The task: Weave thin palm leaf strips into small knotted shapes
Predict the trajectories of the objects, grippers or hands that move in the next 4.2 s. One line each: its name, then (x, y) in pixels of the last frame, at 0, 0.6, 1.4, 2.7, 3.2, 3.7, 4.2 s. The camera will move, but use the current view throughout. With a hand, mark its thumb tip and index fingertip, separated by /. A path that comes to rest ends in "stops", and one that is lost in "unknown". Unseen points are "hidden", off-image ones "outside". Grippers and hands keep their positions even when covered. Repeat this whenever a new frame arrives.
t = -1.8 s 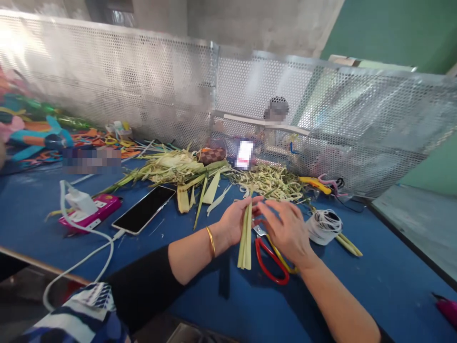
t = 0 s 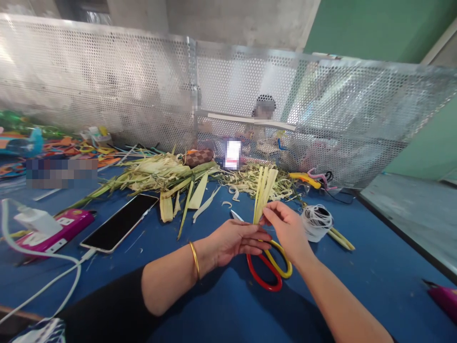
pale green palm leaf strips: (263, 194) (267, 201) (262, 208) (258, 216) (252, 217) (259, 236) (239, 214)
left hand: (262, 225)/(267, 232) (265, 230)/(267, 240) (259, 217)/(265, 230) (256, 217)/(261, 229) (251, 214)/(261, 224) (266, 233)/(271, 243) (246, 209)/(251, 214)
right hand: (263, 208)/(262, 215) (263, 208)/(264, 209) (269, 207)/(265, 210) (273, 203)/(276, 207) (281, 201)/(280, 207) (276, 202)/(276, 208) (247, 231)/(258, 246)

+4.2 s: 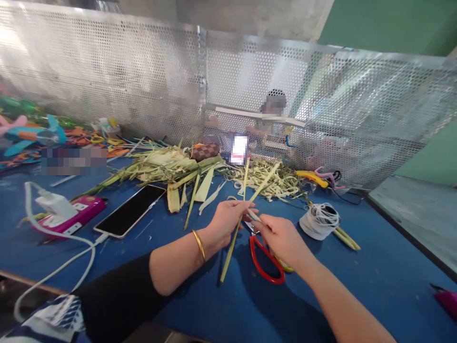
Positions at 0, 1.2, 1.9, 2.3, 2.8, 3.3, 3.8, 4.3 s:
pale green palm leaf strips: (245, 208) (257, 226) (260, 220) (250, 214) (243, 205) (257, 211) (252, 203) (258, 214)
left hand: (252, 203)/(256, 208) (268, 221)/(272, 229) (262, 223)/(268, 226) (253, 211)/(263, 214) (246, 204)/(256, 204) (257, 210)/(267, 213) (250, 202)/(261, 204) (263, 207)/(262, 223)
right hand: (252, 224)/(262, 240) (268, 204)/(277, 225) (269, 213)/(267, 215) (258, 232)/(253, 231) (248, 234)/(244, 232) (271, 209)/(270, 212) (264, 210)/(264, 217) (270, 220)/(259, 218)

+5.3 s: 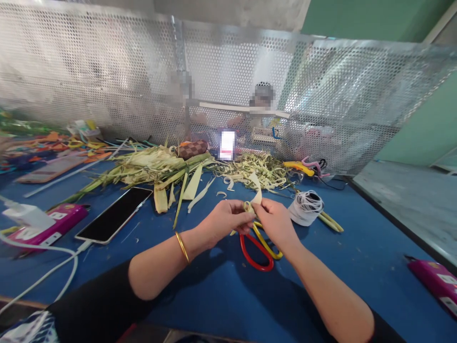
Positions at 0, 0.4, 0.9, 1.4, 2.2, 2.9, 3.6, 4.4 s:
pale green palm leaf strips: (251, 206) (250, 205) (244, 203) (246, 206) (246, 203) (248, 204) (248, 211) (259, 223)
left hand: (258, 216)/(252, 220) (249, 210)/(253, 211) (243, 202)/(244, 198) (246, 204)/(244, 201) (247, 200)/(250, 194) (249, 202)/(253, 196) (249, 214)/(253, 217) (264, 228)/(260, 232)
right hand: (254, 203)/(259, 216) (253, 201)/(263, 218) (252, 200)/(260, 214) (267, 194)/(260, 195) (258, 203)/(254, 206) (257, 204)/(253, 209) (254, 202)/(249, 203) (268, 190)/(266, 195)

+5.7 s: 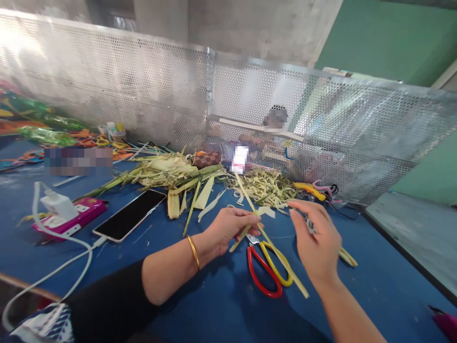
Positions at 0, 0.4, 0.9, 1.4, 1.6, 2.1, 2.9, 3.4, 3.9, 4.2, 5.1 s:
pale green palm leaf strips: (258, 221) (252, 211) (252, 217) (253, 214) (254, 213) (254, 218) (254, 218) (257, 219) (257, 219) (256, 220) (265, 232)
left hand: (264, 219)/(261, 226) (258, 218)/(255, 218) (258, 219)/(257, 221) (257, 214)/(255, 212) (257, 211)/(258, 213) (255, 214)/(257, 215) (260, 224)/(260, 222) (262, 225)/(265, 224) (261, 225)/(265, 225) (258, 219)/(262, 224) (269, 231)/(268, 239)
right hand: (290, 215)/(283, 210) (252, 235)/(241, 224) (249, 247)/(242, 246) (255, 244)/(243, 231) (270, 222)/(268, 213) (263, 224)/(265, 237) (268, 223)/(266, 231) (260, 227)/(261, 235) (260, 229)/(267, 240) (264, 228)/(264, 232) (267, 218)/(273, 233)

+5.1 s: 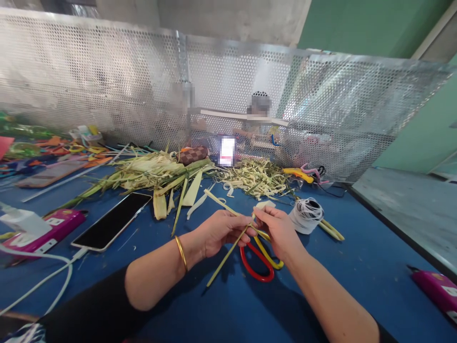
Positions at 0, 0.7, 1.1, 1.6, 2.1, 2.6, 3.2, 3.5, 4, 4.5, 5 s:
pale green palm leaf strips: (252, 221) (253, 236) (256, 239) (254, 228) (240, 211) (241, 214) (241, 209) (242, 212) (249, 223) (249, 225) (257, 218)
left hand: (256, 220)/(256, 228) (269, 242)/(264, 248) (274, 252)/(269, 258) (261, 226)/(261, 234) (244, 211)/(247, 207) (246, 213)/(249, 209) (247, 209)/(244, 216) (245, 205)/(245, 217) (254, 220)/(250, 229) (255, 224)/(252, 232) (268, 219)/(265, 226)
right hand: (253, 207)/(261, 221) (247, 222)/(244, 223) (243, 227)/(249, 232) (263, 208)/(258, 210) (243, 230)/(235, 225) (243, 237)/(234, 236) (246, 221)/(256, 236) (250, 213)/(251, 234) (252, 210)/(254, 222) (258, 204)/(264, 221) (248, 182)/(254, 193)

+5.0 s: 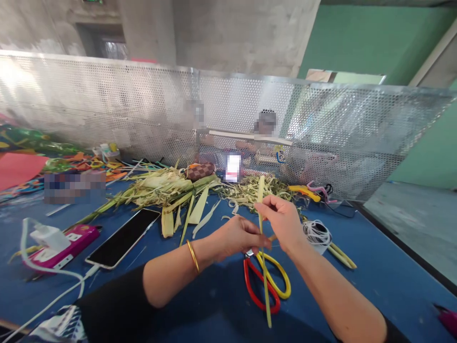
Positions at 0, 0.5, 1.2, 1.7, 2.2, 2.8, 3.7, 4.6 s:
pale green palm leaf strips: (262, 243) (250, 210) (249, 209) (246, 212) (257, 248) (239, 212) (249, 214) (249, 215)
left hand: (272, 244)/(270, 251) (250, 202)/(253, 216) (248, 207)/(254, 210) (247, 206)/(249, 210) (267, 243)/(260, 258) (241, 203)/(248, 208) (251, 201)/(250, 220) (252, 214)/(251, 216)
right hand: (253, 205)/(258, 216) (259, 210)/(260, 221) (259, 217)/(259, 224) (255, 226)/(258, 235) (251, 211)/(256, 224) (247, 222)/(244, 228) (255, 215)/(252, 217) (251, 210)/(256, 220)

